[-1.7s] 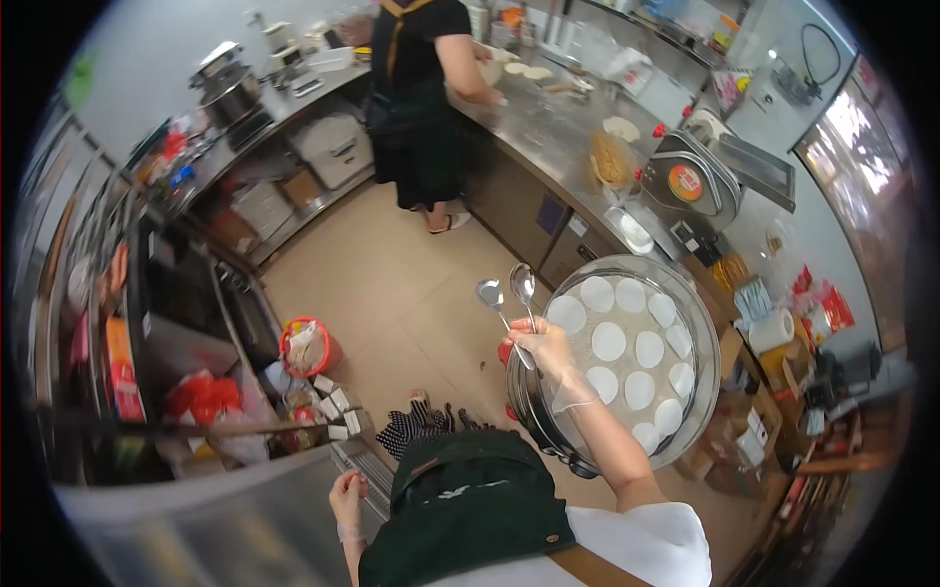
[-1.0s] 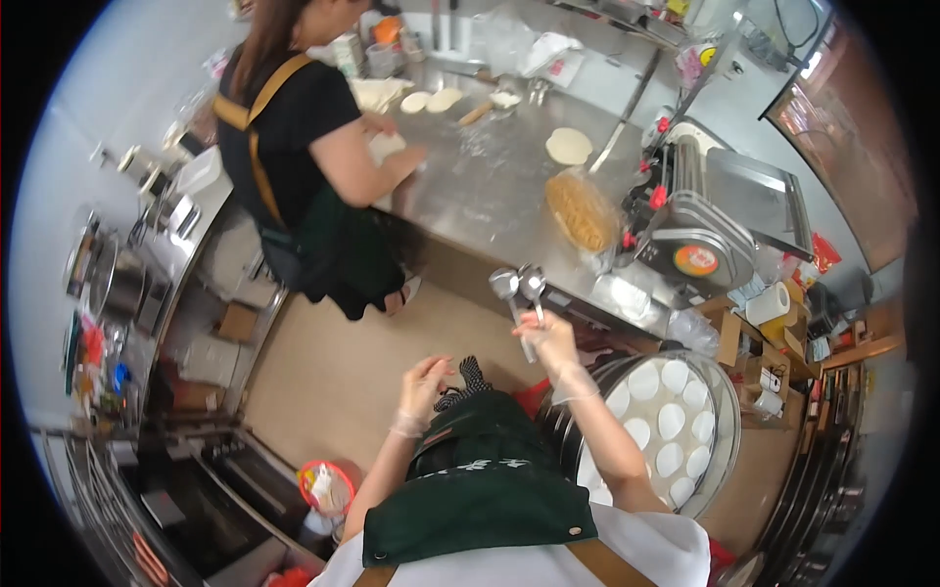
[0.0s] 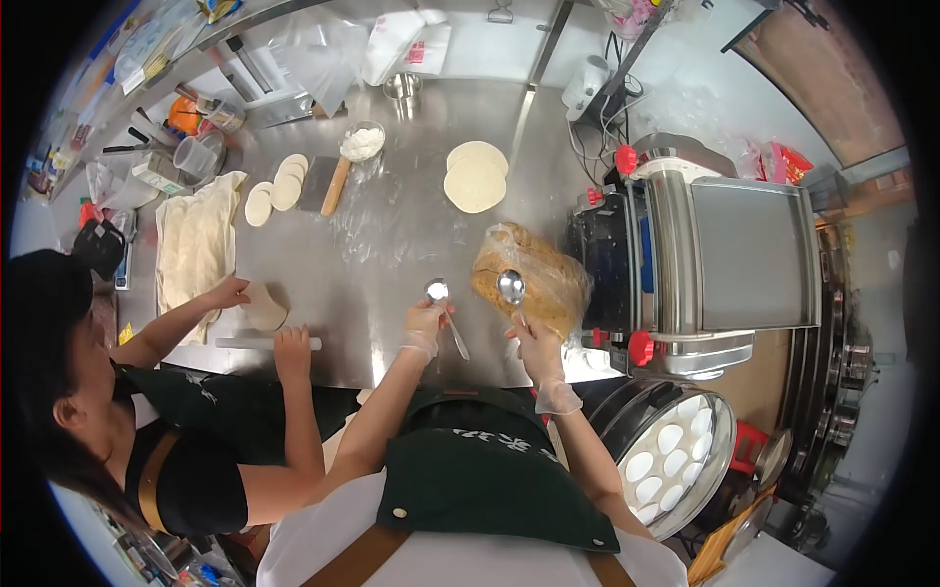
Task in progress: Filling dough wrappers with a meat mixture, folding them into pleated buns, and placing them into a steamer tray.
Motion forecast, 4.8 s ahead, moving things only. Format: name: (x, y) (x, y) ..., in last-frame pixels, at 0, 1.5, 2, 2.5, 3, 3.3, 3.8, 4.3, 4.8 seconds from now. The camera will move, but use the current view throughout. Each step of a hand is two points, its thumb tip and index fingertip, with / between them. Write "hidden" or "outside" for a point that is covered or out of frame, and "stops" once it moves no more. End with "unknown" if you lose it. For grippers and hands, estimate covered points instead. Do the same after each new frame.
metal spoon: (446, 316) (471, 313) (471, 313) (471, 313) (471, 313) (471, 313) (471, 295) (474, 344) (533, 341)
metal spoon: (514, 299) (540, 191) stops
round dough wrapper: (479, 156) (478, 154) (485, 156) (476, 176) (461, 170) (443, 217) (372, 295) (402, 306) (421, 321)
round dough wrapper: (474, 186) (473, 196) (475, 202) (471, 206) (456, 237) (455, 233) (454, 225) stops
left hand: (447, 298)/(449, 298) (464, 178)/(466, 167) (474, 186)/(484, 179) (463, 216)/(466, 205) (421, 214)/(425, 211) (439, 217)/(451, 201) (347, 286)/(360, 260) (376, 291)/(407, 270) (396, 302)/(423, 287)
right hand: (516, 325)/(514, 324) (497, 185)/(500, 181) (496, 186)/(498, 182) (497, 170)/(502, 169) (473, 180)/(475, 174) (470, 207)/(473, 197) (478, 326)/(486, 326) (477, 357)/(476, 344) (530, 386)/(532, 362)

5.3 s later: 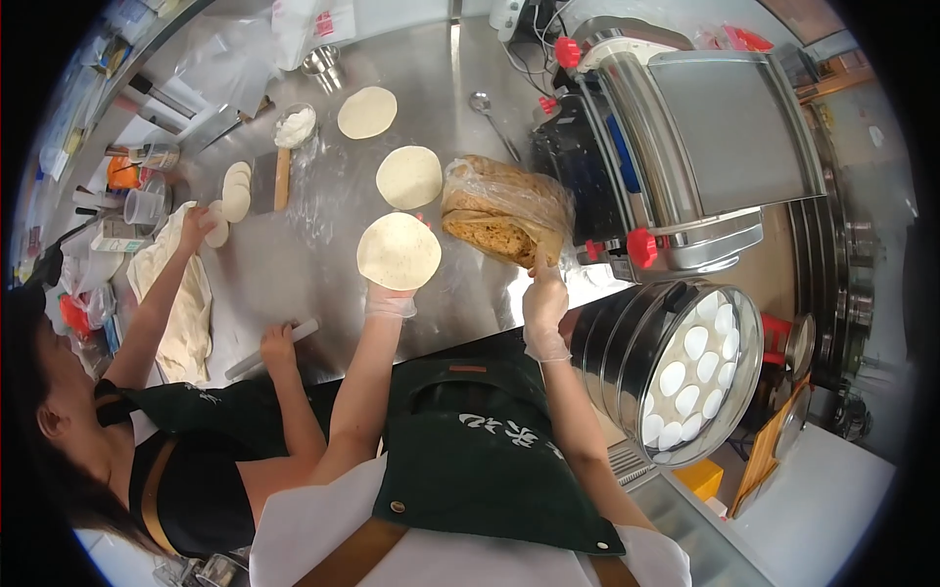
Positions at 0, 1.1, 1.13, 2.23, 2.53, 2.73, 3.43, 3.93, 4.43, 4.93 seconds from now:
metal spoon: (538, 255) (494, 253) (491, 253) (511, 256) (518, 257) (520, 256) (515, 262) (510, 259) (492, 284) (498, 290)
round dough wrapper: (398, 251) (420, 273) (424, 277) (460, 280) (470, 275) (471, 276) (470, 273) (470, 268) (463, 276) (454, 293)
left hand: (376, 235)/(400, 217) (409, 250)/(434, 245) (411, 253)/(437, 248) (456, 253)/(476, 253) (466, 246)/(486, 246) (468, 245)/(488, 243) (470, 241)/(490, 236) (480, 237)/(496, 223) (486, 249)/(497, 237) (445, 268)/(470, 264)
right hand: (543, 280)/(543, 247) (501, 309)/(505, 268) (499, 308)/(503, 267) (518, 302)/(519, 271) (524, 283)/(521, 262) (530, 283)/(521, 262) (526, 288)/(519, 266) (525, 287)/(516, 262) (512, 324)/(503, 294) (520, 330)/(505, 301)

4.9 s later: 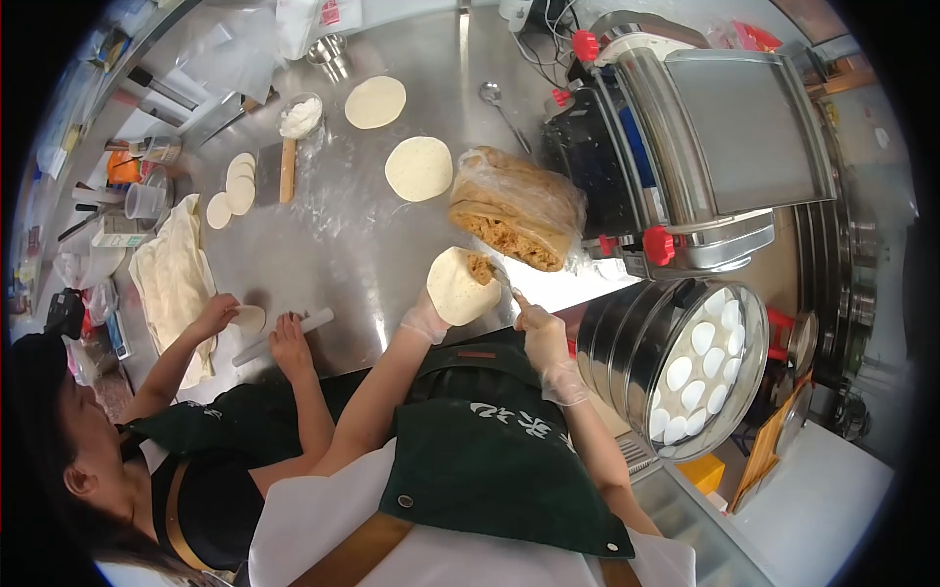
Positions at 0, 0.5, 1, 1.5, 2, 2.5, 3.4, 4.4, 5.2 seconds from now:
metal spoon: (508, 283) (504, 272) (512, 287) (547, 256) (551, 257) (534, 250) (542, 254) (555, 246) (521, 253)
round dough wrapper: (464, 286) (466, 283) (471, 285) (474, 283) (486, 278) (487, 278) (478, 268) (494, 246) (488, 260)
left hand: (454, 261)/(480, 256) (455, 259)/(485, 251) (458, 260)/(487, 256) (464, 257)/(483, 254) (481, 251)/(496, 248) (511, 266)/(508, 263) (472, 236)/(489, 233) (473, 220)/(502, 210) (477, 230)/(499, 228)
right hand: (530, 324)/(515, 295) (537, 324)/(519, 291) (537, 330)/(521, 293) (561, 272)/(554, 251) (561, 267)/(548, 250) (558, 271)/(538, 250) (561, 278)/(547, 257) (564, 275)/(557, 249) (545, 301)/(538, 267)

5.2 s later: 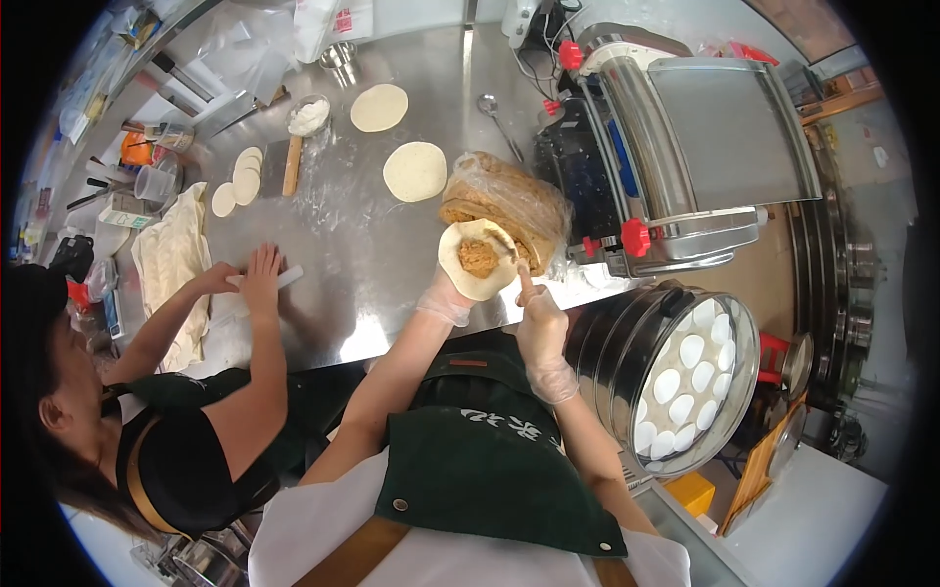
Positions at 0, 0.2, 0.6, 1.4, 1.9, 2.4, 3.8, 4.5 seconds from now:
metal spoon: (510, 252) (501, 260) (515, 249) (504, 255) (516, 256) (509, 235) (540, 262) (506, 246)
round dough wrapper: (477, 258) (489, 256) (491, 247) (503, 237) (492, 230) (501, 232) (491, 227) (487, 226)
left hand: (469, 229)/(490, 228) (474, 224)/(496, 223) (480, 217)/(504, 216) (479, 206)/(507, 202) (474, 199)/(500, 196) (481, 201)/(507, 197) (474, 200)/(504, 193) (468, 198)/(494, 190)
right hand: (532, 302)/(525, 267) (525, 311)/(517, 274) (537, 300)/(531, 268) (532, 302)/(520, 266) (535, 296)/(523, 263) (528, 285)/(527, 247) (545, 298)/(542, 265) (525, 291)/(515, 268)

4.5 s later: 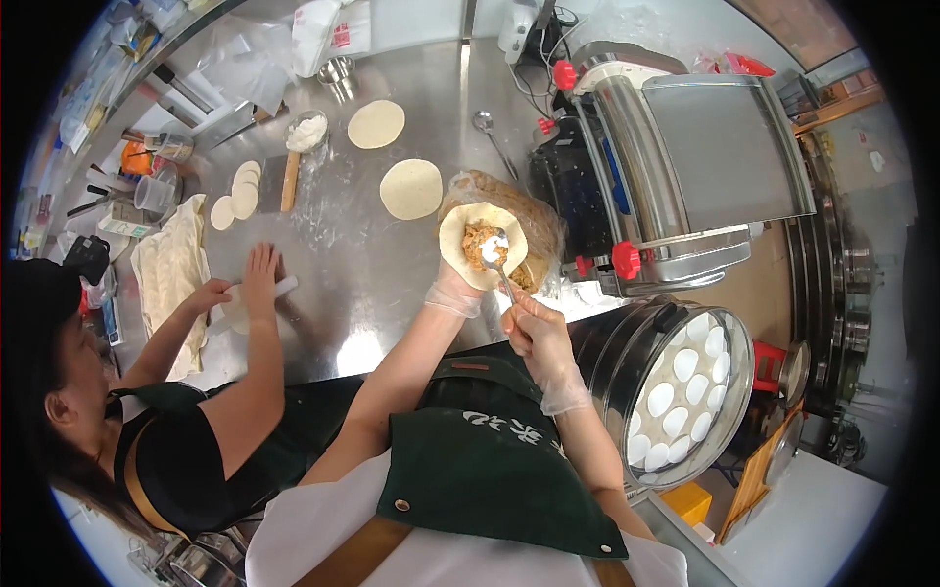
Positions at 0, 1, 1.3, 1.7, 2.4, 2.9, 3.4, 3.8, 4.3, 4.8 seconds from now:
metal spoon: (499, 266) (522, 263) (503, 261) (532, 295) (512, 272) (511, 265) (497, 262) (502, 263) (493, 285) (493, 271)
round dough wrapper: (482, 245) (478, 256) (483, 261) (434, 289) (445, 297) (446, 289) (447, 288) (445, 283) (476, 273) (475, 267)
left hand: (462, 217)/(489, 209) (474, 233)/(495, 226) (471, 235)/(494, 228) (416, 267)/(438, 261) (433, 273)/(450, 271) (432, 263)/(451, 263) (434, 261)/(453, 260) (434, 255)/(453, 255) (465, 240)/(493, 247) (459, 235)/(488, 232)
right hand: (518, 310)/(508, 287) (532, 309)/(530, 283) (533, 304)/(521, 278) (539, 327)/(533, 298) (521, 291)/(512, 268) (518, 287)/(511, 271) (509, 284)/(500, 270) (514, 293)/(508, 276) (523, 332)/(509, 302) (521, 318)/(511, 286)

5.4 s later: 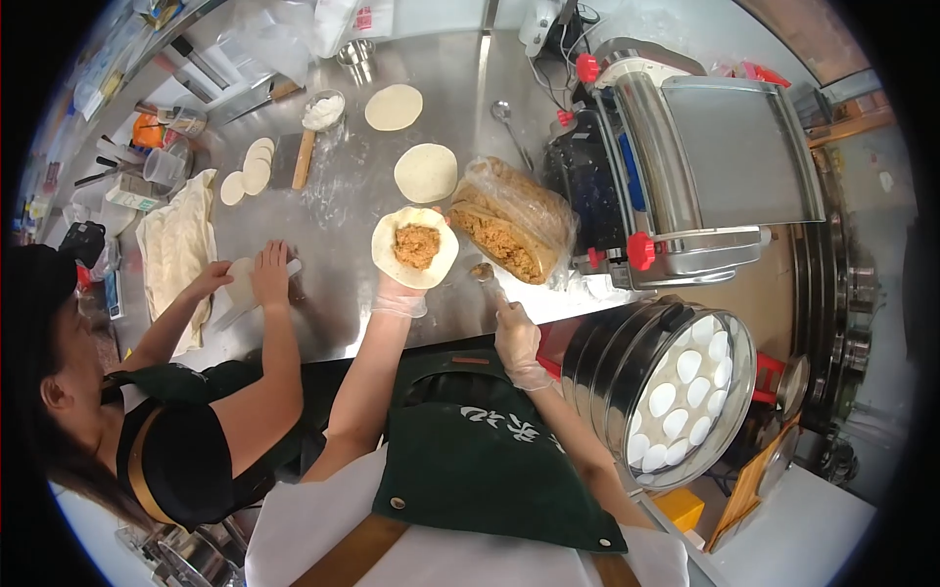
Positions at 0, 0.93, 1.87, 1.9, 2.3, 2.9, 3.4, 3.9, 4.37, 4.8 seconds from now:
metal spoon: (489, 283) (508, 267) hidden hidden hidden hidden hidden hidden hidden hidden
round dough wrapper: (414, 247) (438, 270) (497, 275) (497, 273) (502, 268) (491, 268) (489, 279) (493, 291) (502, 304) (513, 307)
left hand: (392, 226)/(416, 210) (418, 246)/(445, 233) (462, 251)/(516, 230) (460, 251)/(515, 229) (485, 256)/(521, 228) (470, 249)/(508, 221) (469, 266)/(507, 235) (493, 274)/(523, 242) (512, 286)/(538, 253) (500, 264)/(556, 260)
right hand: (506, 315)/(503, 291) (514, 295)/(529, 271) (534, 311)/(545, 299) (535, 310)/(545, 298) (539, 301)/(549, 289) (527, 298)/(543, 287) (536, 302)/(546, 275) (537, 321)/(549, 300) (546, 335)/(555, 310) (556, 331)/(565, 309)

